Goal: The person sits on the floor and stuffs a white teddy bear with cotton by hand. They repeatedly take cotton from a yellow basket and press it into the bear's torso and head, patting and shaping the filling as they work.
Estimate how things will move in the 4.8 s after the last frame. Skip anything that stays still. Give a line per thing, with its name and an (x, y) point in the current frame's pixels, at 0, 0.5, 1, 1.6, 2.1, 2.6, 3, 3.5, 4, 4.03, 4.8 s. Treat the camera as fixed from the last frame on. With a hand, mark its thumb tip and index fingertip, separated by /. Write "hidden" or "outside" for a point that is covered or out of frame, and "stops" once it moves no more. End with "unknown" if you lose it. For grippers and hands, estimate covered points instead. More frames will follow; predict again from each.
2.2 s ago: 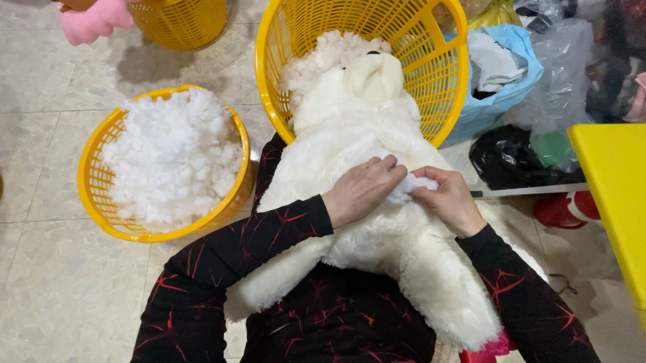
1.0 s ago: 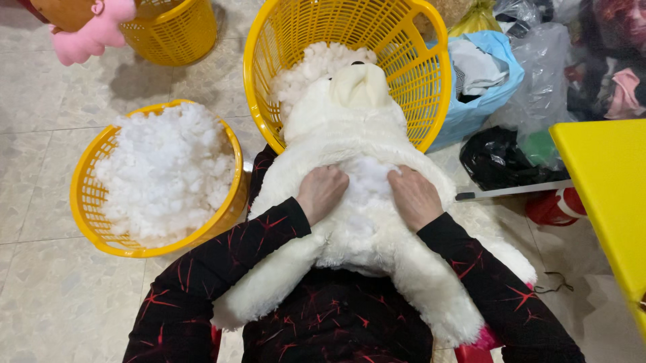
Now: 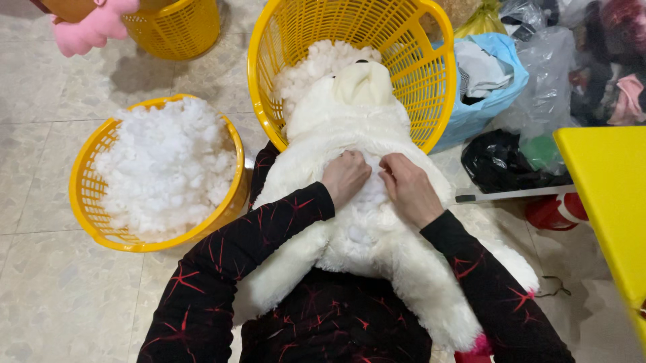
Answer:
white teddy bear: (355, 190) (355, 186) (353, 185) (359, 186) (344, 177) (347, 170) (349, 148) (347, 151) (352, 190) stops
clump of white cotton: (372, 179) (378, 171) (382, 172) (380, 175) (369, 161) hidden hidden hidden hidden hidden hidden
clump of white cotton: hidden hidden hidden hidden hidden hidden hidden (319, 39) (365, 67) (367, 82) (380, 174)
left hand: (356, 172)/(351, 172) (351, 179)/(372, 154) (368, 200)/(390, 174) (382, 198)/(383, 183) (373, 198)/(380, 182) (316, 48)/(322, 32) (318, 87)/(326, 45) (308, 37)/(314, 33) (340, 55)/(346, 49) (347, 66)/(352, 57) (348, 205)/(370, 124)
right hand: (381, 174)/(382, 163) (352, 233)/(360, 207) (412, 189)/(430, 177) (428, 184)/(430, 180) (402, 174)/(413, 173) (408, 75)/(406, 68) (372, 81)/(373, 70) (374, 74)/(378, 63) (404, 70)/(424, 28) (399, 84)/(419, 35) (392, 192)/(396, 152)

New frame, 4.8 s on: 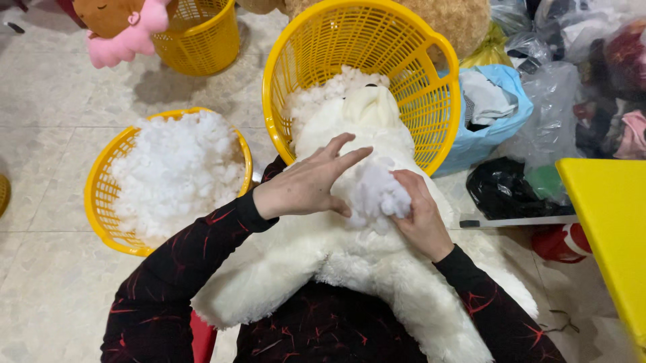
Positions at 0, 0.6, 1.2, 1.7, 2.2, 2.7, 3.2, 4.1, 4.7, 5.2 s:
clump of white cotton: (378, 194) (390, 180) (374, 203) (373, 196) (382, 193) (373, 192) (373, 198) (404, 184) (401, 190) (390, 186)
left hand: (345, 219)/(370, 146) (383, 209)/(381, 153) (353, 201)/(353, 200) (347, 196)/(354, 185) (375, 221)/(383, 171) (365, 208)/(368, 208) (356, 210)/(363, 209) (395, 212)/(395, 187) (390, 239)/(413, 179) (376, 201)/(387, 187)
right hand: (388, 211)/(393, 174) (372, 228)/(413, 176) (386, 211)/(390, 201) (366, 222)/(388, 186) (388, 209)/(393, 181) (386, 205)/(386, 203) (389, 204)/(389, 202) (415, 191)/(410, 176) (408, 194)/(420, 181) (398, 205)/(403, 193)

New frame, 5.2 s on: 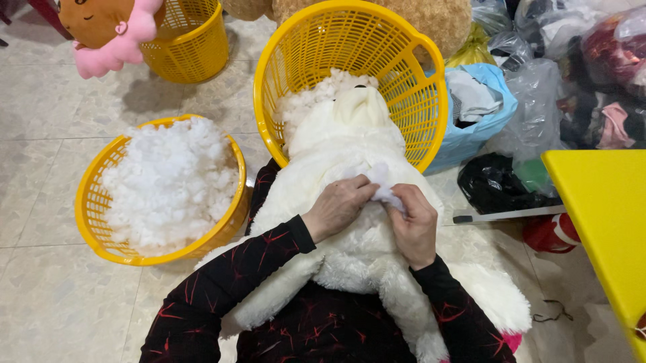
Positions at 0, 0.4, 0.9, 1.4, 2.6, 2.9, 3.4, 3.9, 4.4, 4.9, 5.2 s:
clump of white cotton: (381, 184) (383, 194) (371, 188) (349, 197) (397, 196) (397, 194) (376, 193) (372, 195) (372, 208) stops
left hand: (368, 199)/(377, 185) (347, 205)/(358, 201) (361, 202)/(357, 187) (308, 244)/(316, 165) (382, 194)/(384, 191) (363, 201)/(381, 163) (421, 244)/(395, 221) (403, 250)/(396, 221) (362, 260)/(357, 205) (356, 254)/(337, 231) (369, 212)/(375, 205)
right hand: (389, 202)/(393, 189) (424, 192)/(422, 181) (380, 220)/(378, 215) (385, 228)/(386, 193) (424, 185)/(423, 188) (427, 185)/(427, 187) (423, 186)/(423, 190) (421, 192)/(423, 191) (392, 266)/(390, 217) (397, 258)/(400, 234) (416, 191)/(419, 185)

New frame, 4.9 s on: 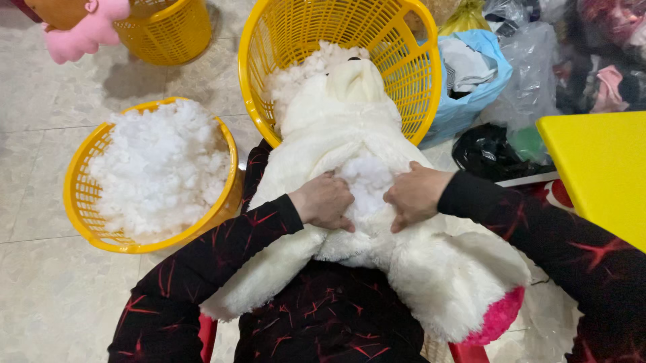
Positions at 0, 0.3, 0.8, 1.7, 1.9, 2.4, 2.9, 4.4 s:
white teddy bear: (351, 188) (346, 184) (353, 187) (348, 186) (346, 192) (343, 185) (345, 189) (330, 185)
left hand: (353, 231)/(333, 209) (365, 188)/(371, 180) (406, 210)/(405, 177) (347, 168)/(356, 163) (340, 165)/(346, 155) (329, 165)/(338, 148) (323, 170)/(332, 156) (308, 145)/(306, 149)
right hand: (395, 234)/(397, 209) (414, 164)/(416, 158) (412, 157)/(417, 157) (366, 183)/(368, 167) (339, 215)/(360, 171) (379, 286)/(395, 263) (363, 209)/(370, 207) (324, 206)/(311, 194)

